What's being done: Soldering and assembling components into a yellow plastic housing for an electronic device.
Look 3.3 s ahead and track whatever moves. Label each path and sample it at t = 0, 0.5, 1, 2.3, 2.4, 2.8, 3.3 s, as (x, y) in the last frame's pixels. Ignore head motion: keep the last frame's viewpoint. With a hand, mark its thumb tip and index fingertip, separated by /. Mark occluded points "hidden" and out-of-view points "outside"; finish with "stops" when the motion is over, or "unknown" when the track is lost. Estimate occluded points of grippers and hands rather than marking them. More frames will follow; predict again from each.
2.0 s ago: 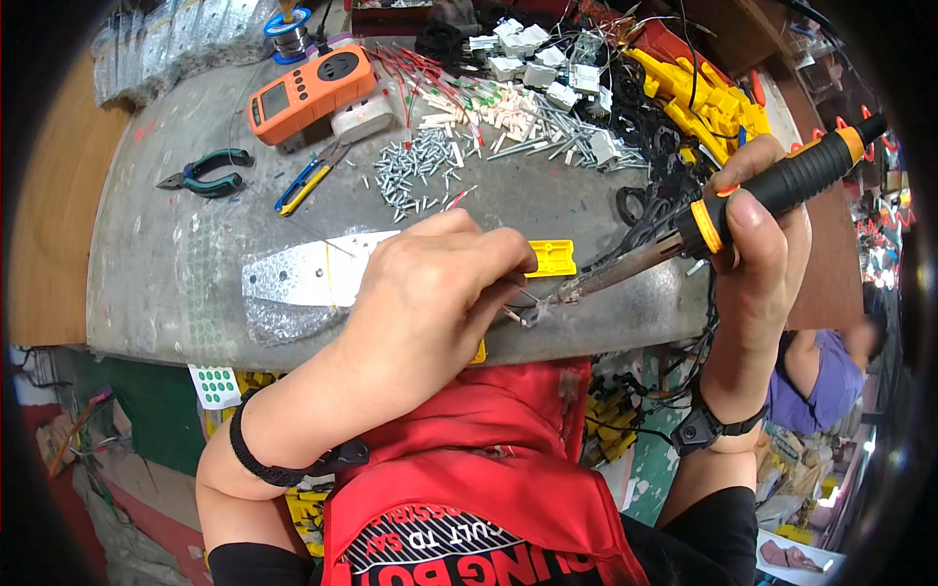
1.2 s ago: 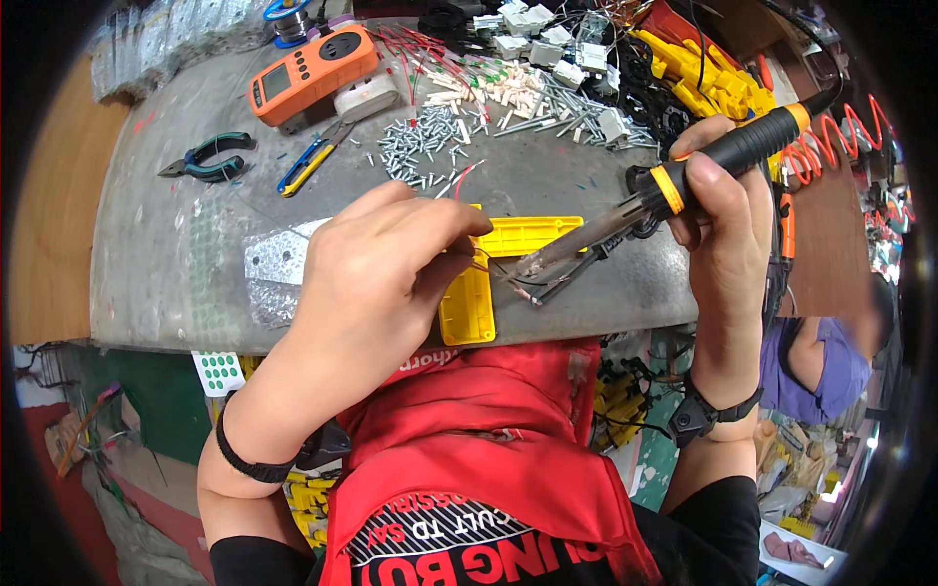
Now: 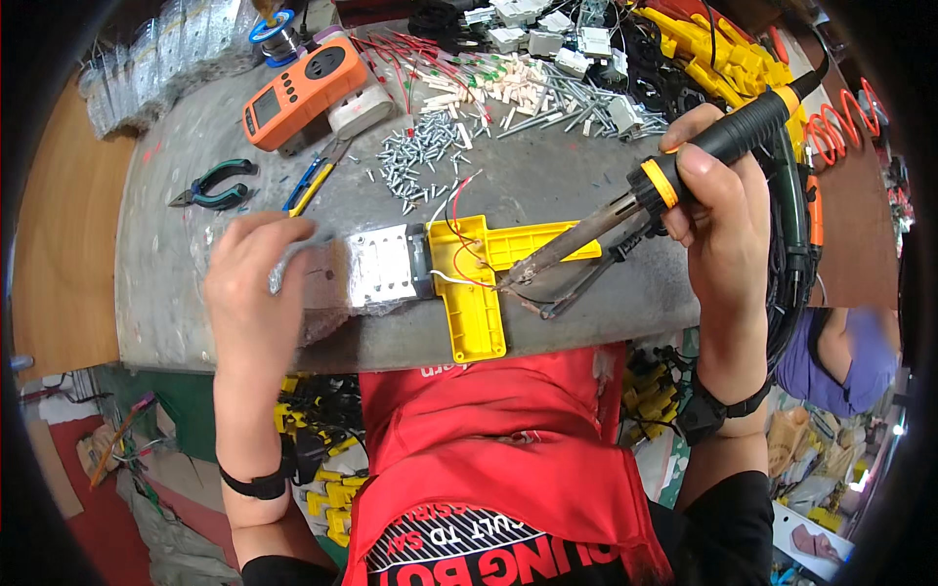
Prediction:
black and orange soldering iron: (671, 176) outside outside stops
thin solder wire: (213, 256) (195, 283) stops
left hand: (293, 257)/(299, 229) (462, 312)/(468, 293) (445, 283)/(454, 268) (462, 323)/(459, 302) (457, 324)/(455, 298) (451, 245)/(446, 227) (440, 237)/(436, 237)
right hand: (689, 145)/(663, 146) outside (555, 83)/(507, 51) (507, 321)/(523, 301) (549, 296)/(557, 270) (533, 113)/(538, 110) (502, 207)/(492, 189)

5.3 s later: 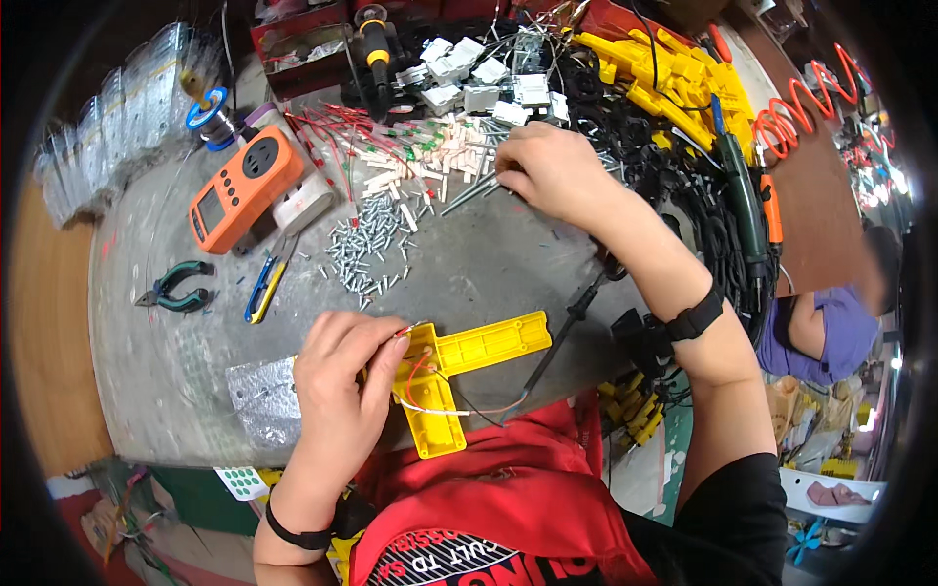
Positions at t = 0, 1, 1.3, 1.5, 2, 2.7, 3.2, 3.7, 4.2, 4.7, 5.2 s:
black power cord: (589, 297) (589, 297) (589, 297) (589, 297) (589, 297) (589, 297) (635, 286) (621, 269) stops
white insulating sleeve: (454, 413) hidden hidden hidden hidden hidden (432, 365) (420, 337) (429, 345) stops
white insulating sleeve: hidden hidden hidden hidden (530, 328) (490, 314) (461, 303) stops
left hand: (395, 341)/(395, 330) (478, 425)/(470, 379) (487, 353)/(479, 345) (469, 350)/(469, 348) (467, 351)/(469, 346) (475, 381)/(480, 364) (411, 371)/(411, 362) (390, 367)/(393, 333) (339, 371)/(346, 350) (343, 375)/(358, 355) (342, 416)/(362, 360)
right hand: (505, 178)/(510, 168) (528, 418)/(516, 412) (528, 325)/(530, 314) (539, 311)/(543, 304) (536, 326)/(531, 312) (513, 375)/(520, 360) (586, 333)/(587, 315) (583, 168)/(580, 158) (567, 85)/(563, 95) (599, 191)/(581, 170) (546, 425)/(529, 429)

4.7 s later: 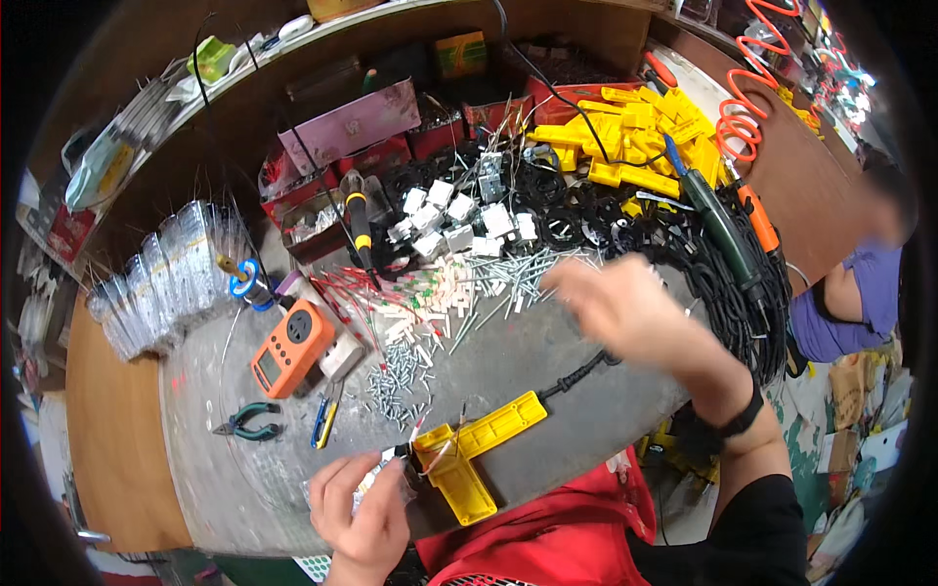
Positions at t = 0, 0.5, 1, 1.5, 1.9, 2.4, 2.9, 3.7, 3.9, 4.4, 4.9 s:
white and metal thermostat with probe: hidden (559, 519) (584, 494) (602, 473) (578, 471) (572, 479) (558, 511) (533, 558) (533, 557) (519, 570) (514, 560)
left hand: (387, 480)/(394, 465) (389, 507)/(395, 469) (402, 523)/(383, 490) (413, 499)/(381, 440) (400, 510)/(366, 445) (394, 512)/(362, 452) (398, 506)/(384, 463) (401, 496)/(379, 455) (408, 489)/(392, 450) (415, 488)/(415, 461) (421, 510)/(418, 487)
right hand: (563, 302)/(546, 286) (539, 501)/(531, 505) (605, 482)/(565, 483) (565, 438)/(537, 440) (536, 443)/(508, 441) (528, 450)/(498, 456) (507, 488)/(449, 459) (472, 515)/(455, 471) (471, 512)/(442, 465) (482, 548)/(463, 494) (485, 537)/(466, 481)

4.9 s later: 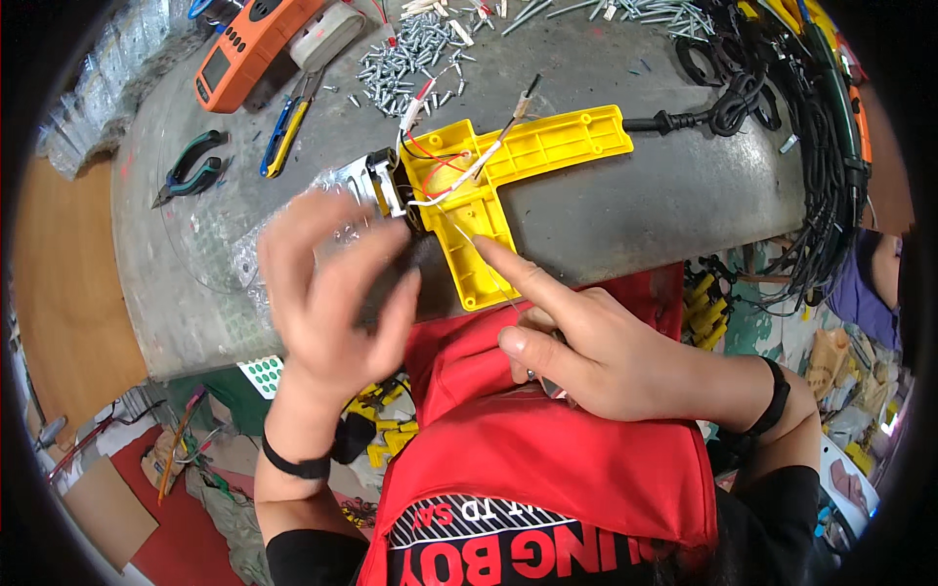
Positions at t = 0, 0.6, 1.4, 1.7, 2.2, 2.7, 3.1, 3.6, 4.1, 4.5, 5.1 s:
black and orange soldering iron: hidden hidden hidden hidden hidden hidden hidden hidden outside outside (814, 90)
white and metal thermostat with probe: (551, 385) (564, 284) (486, 220) (476, 218) (472, 229) (476, 253) (477, 252) (491, 248) (486, 278) (479, 232) (473, 250)
left hand: (415, 278)/(418, 230) (492, 307)/(471, 301) (502, 305)/(479, 298) (501, 303)/(473, 299) (495, 314)/(474, 297) (488, 301)/(456, 242) (490, 313)/(462, 258) (484, 312)/(476, 281) (478, 316)/(475, 297) (469, 283)/(464, 263) (259, 273)/(245, 264)
right hand: (514, 338)/(493, 235) (576, 311)/(538, 196) (521, 246)/(475, 191) (520, 243)/(458, 190) (507, 249)/(475, 197) (511, 266)/(473, 226) (522, 202)/(486, 162) (518, 203)/(489, 200) (692, 30)/(671, 38) outside (846, 82)/(817, 72)

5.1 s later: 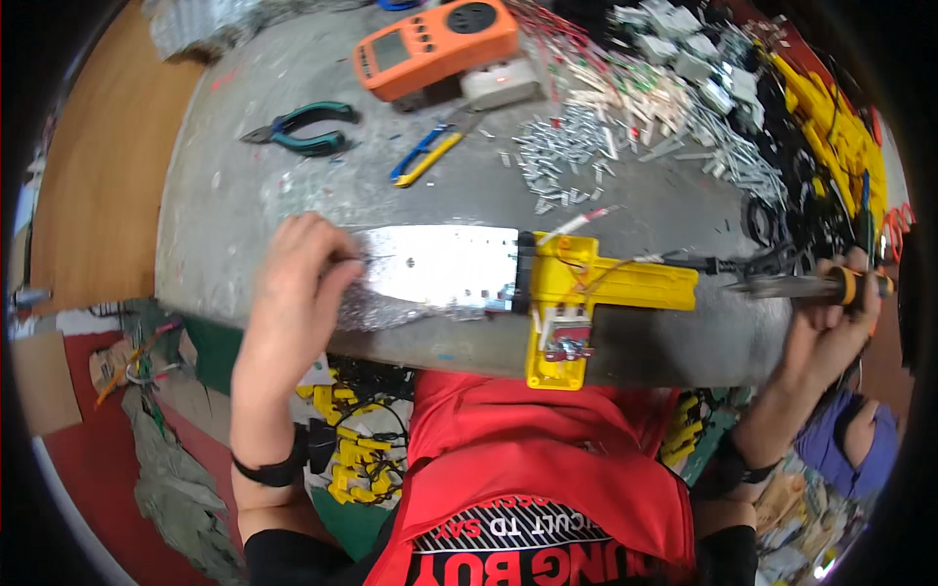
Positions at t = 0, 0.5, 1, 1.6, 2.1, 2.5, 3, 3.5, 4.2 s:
black and orange soldering iron: (838, 287) (719, 271) (712, 268) (713, 271) (712, 267) (711, 265) (728, 269) (712, 272) (710, 284)
thin solder wire: hidden (356, 226) (362, 223) (370, 227) (359, 205) (369, 214) (368, 202) stops
white insulating sleeve: (573, 224) (573, 224) (573, 224) (573, 224) (584, 222) (557, 254) stops
left hand: (343, 264)/(335, 250) (486, 306)/(514, 291) (495, 302)/(523, 286) (509, 314)/(541, 293) (567, 235)/(574, 219) (563, 271)/(565, 249) (556, 271)/(558, 248) stops
right hand: (868, 278)/(849, 267) (748, 244)/(721, 249) (742, 239)/(716, 243) (746, 243)/(717, 244) (743, 238)/(717, 239) (745, 237)/(717, 238) (760, 241)/(734, 249) (740, 246)/(721, 250) (740, 276)/(730, 259)

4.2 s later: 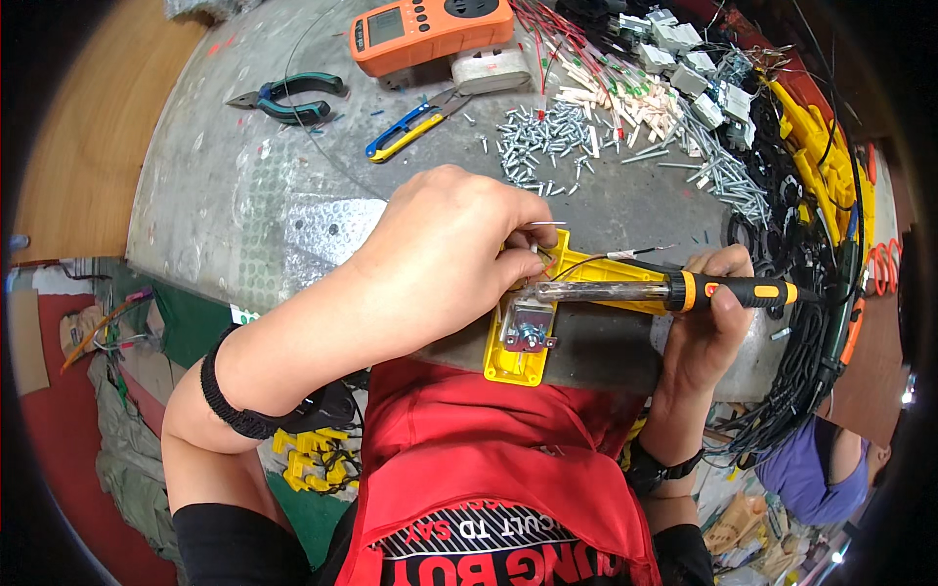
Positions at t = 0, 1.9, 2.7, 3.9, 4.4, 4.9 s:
black and orange soldering iron: (689, 290) (705, 299) (705, 301) (700, 300) (699, 302) (693, 293)
thin solder wire: (343, 173) (345, 174) (342, 165) (349, 172) (457, 235) (349, 174)
left hand: (525, 260)/(534, 236) (514, 263)/(523, 239) (512, 265)/(527, 239) (507, 275)/(529, 250) (489, 272)/(521, 192) (495, 282)/(548, 251)
right hand: (720, 287)/(709, 270) (743, 295)/(723, 282) (740, 296)/(723, 293) (736, 293)/(715, 283) (732, 291)/(714, 284) (722, 281)/(707, 277)

